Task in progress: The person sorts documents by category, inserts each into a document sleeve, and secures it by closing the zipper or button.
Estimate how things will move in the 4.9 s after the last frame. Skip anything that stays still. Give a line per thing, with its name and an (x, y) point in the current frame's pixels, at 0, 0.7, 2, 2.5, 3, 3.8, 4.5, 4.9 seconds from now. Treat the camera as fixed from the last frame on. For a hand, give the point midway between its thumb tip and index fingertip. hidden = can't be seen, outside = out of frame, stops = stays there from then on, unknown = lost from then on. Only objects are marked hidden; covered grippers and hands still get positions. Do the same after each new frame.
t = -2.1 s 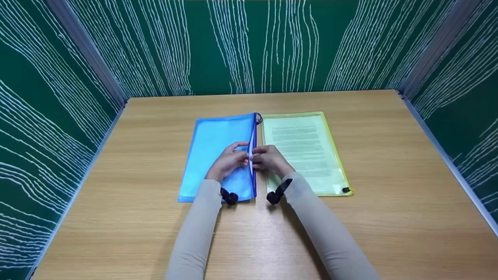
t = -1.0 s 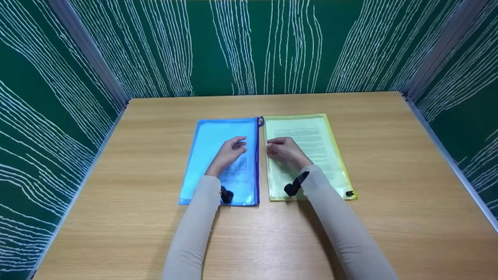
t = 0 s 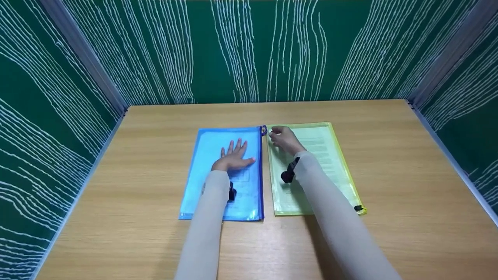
right hand: (280, 130) (274, 131) (283, 136) (281, 140) (283, 143) (285, 148) (285, 153) (285, 155)

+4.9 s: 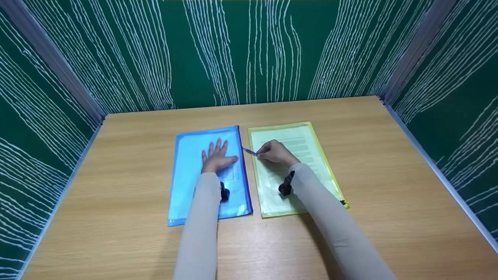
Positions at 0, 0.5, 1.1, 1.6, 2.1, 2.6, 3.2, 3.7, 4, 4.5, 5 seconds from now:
right hand: (267, 155) (269, 160) (270, 164) (272, 167) (274, 171) (274, 176) (277, 181) (279, 187) (279, 190) (283, 195) (284, 198)

